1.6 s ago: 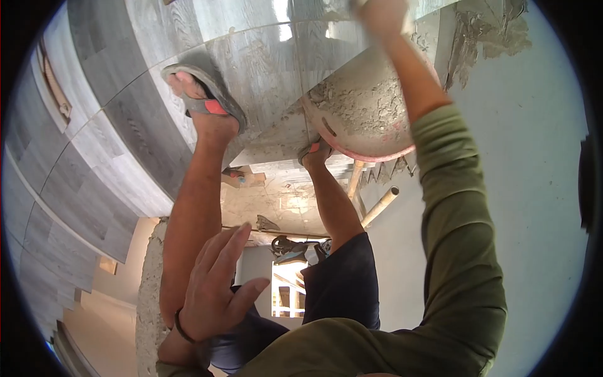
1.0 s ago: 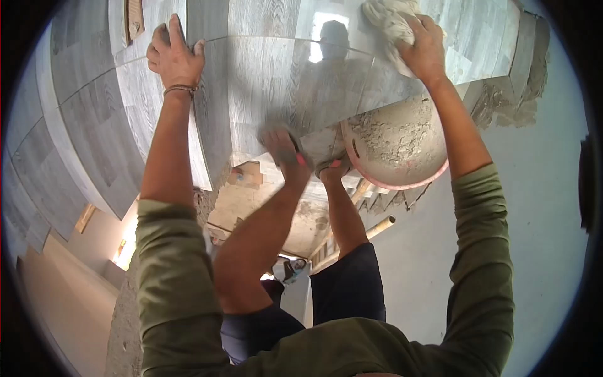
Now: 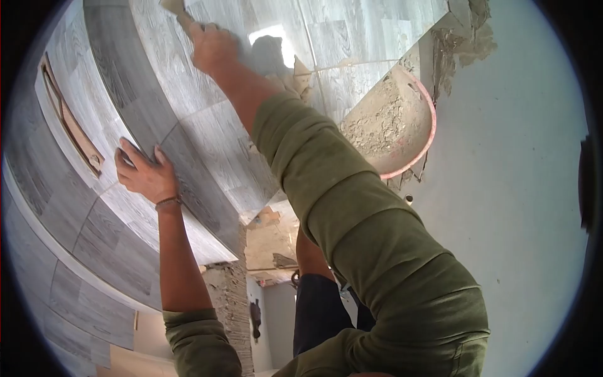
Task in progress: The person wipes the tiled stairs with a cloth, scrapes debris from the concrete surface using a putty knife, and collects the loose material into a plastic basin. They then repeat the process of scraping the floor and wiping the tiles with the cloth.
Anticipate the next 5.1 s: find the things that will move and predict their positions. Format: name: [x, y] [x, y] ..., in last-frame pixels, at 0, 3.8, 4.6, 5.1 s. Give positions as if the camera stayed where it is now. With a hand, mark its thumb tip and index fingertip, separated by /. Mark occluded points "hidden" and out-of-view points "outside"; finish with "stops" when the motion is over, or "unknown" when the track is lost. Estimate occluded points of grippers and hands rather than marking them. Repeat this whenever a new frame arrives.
dirty off-white cloth: [296, 85] [296, 85] [279, 119] [244, 210]
wooden-handled putty knife: [179, 11] hidden [275, 49] [275, 49]

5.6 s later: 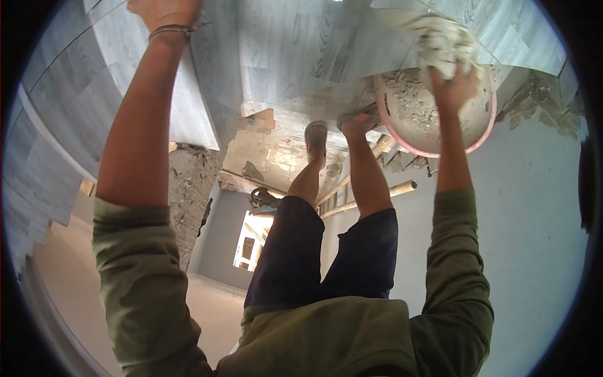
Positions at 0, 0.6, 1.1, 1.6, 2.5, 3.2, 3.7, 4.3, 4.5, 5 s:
dirty off-white cloth: [443, 45] outside [471, 117] outside outside [449, 91] outside stops
pink scoop-shaped plastic basin: [426, 108] [426, 108] [426, 108] [426, 108] [426, 108] [426, 108] [426, 108] [425, 98] [430, 87] [425, 99]
right hand: [423, 65]/[444, 52] [328, 20]/outside [471, 117]/[486, 126] [273, 6]/outside [319, 17]/[323, 2] [472, 106]/[485, 118] [405, 107]/[429, 107] [434, 154]/[440, 154] [430, 140]/[430, 136] [414, 154]/[417, 147]

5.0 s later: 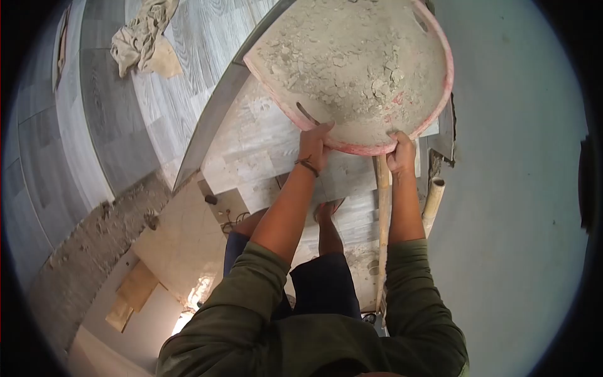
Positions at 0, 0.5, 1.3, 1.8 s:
pink scoop-shaped plastic basin: [351, 70] [332, 73] [315, 205] [312, 196]
left hand: [329, 126]/[330, 116] [302, 162]/[295, 138] [268, 252]/[268, 240] [271, 222]/[272, 219]
right hand: [392, 134]/[391, 126] [371, 158]/[370, 150] [377, 238]/[379, 222] [357, 217]/[360, 210]

